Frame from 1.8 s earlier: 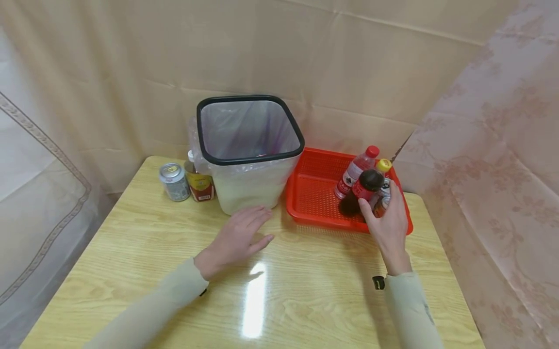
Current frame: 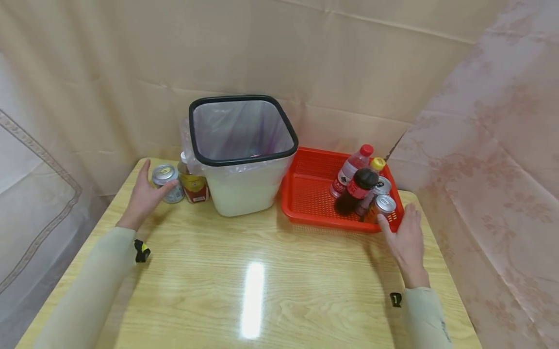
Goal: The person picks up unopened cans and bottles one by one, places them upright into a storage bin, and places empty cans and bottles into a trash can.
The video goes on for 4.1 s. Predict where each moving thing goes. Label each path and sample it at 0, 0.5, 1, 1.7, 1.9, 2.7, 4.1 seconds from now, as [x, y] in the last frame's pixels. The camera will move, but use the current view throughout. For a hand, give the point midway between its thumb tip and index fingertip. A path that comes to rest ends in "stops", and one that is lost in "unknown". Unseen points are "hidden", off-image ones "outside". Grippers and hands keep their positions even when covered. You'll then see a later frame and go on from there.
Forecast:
silver and pale pink drink can: [168, 182] [168, 182] [168, 182] [165, 192] [169, 196] [190, 211] [330, 208]
left hand: [162, 170] [167, 170] [170, 175] [167, 185] [171, 188] [196, 205] [336, 210]

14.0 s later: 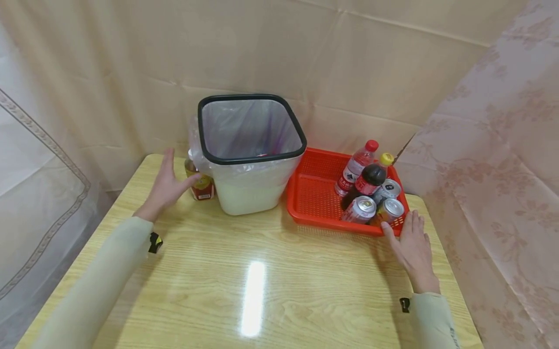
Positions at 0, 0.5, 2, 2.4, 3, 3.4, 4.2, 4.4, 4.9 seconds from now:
amber tea bottle with white cap: [199, 179] [199, 178] [182, 183] [179, 189] [186, 201] [201, 209] [267, 214] [289, 213] [326, 197]
left hand: [187, 160] [200, 157] [184, 168] [180, 176] [192, 193] [211, 202] [279, 214] [301, 213] [336, 195]

